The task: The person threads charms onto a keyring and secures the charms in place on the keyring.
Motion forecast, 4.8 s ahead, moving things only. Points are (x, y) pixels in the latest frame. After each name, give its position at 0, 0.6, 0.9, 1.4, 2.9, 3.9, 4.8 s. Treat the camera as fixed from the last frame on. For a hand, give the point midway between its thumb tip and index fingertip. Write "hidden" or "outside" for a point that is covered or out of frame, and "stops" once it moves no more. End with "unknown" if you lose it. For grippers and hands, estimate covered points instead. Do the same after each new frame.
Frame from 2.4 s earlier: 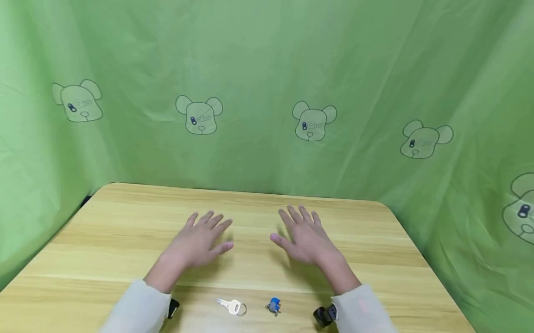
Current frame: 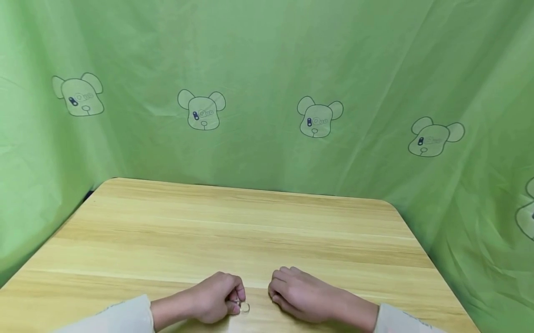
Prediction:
silver key on a keyring: (241, 305) (248, 289) (241, 277) (244, 271) (247, 272) (251, 274) (260, 279)
small blue charm: hidden hidden (275, 271) (274, 260) (274, 262) (279, 266) (277, 270)
left hand: (254, 306) (260, 289) (263, 272) (267, 262) (269, 266) (272, 268) (272, 278)
right hand: (287, 295) (282, 287) (277, 274) (275, 260) (276, 263) (277, 263) (275, 269)

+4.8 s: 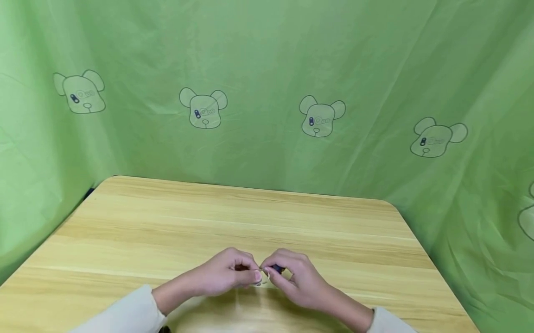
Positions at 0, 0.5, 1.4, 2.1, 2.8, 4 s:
silver key on a keyring: (261, 278) (266, 258) (267, 216) (261, 211) (262, 211) (264, 216)
small blue charm: (278, 269) (284, 250) (284, 218) (278, 208) (281, 209) (277, 212)
left hand: (273, 277) (275, 251) (283, 218) (276, 211) (275, 211) (275, 204)
right hand: (276, 269) (282, 248) (284, 213) (281, 203) stops

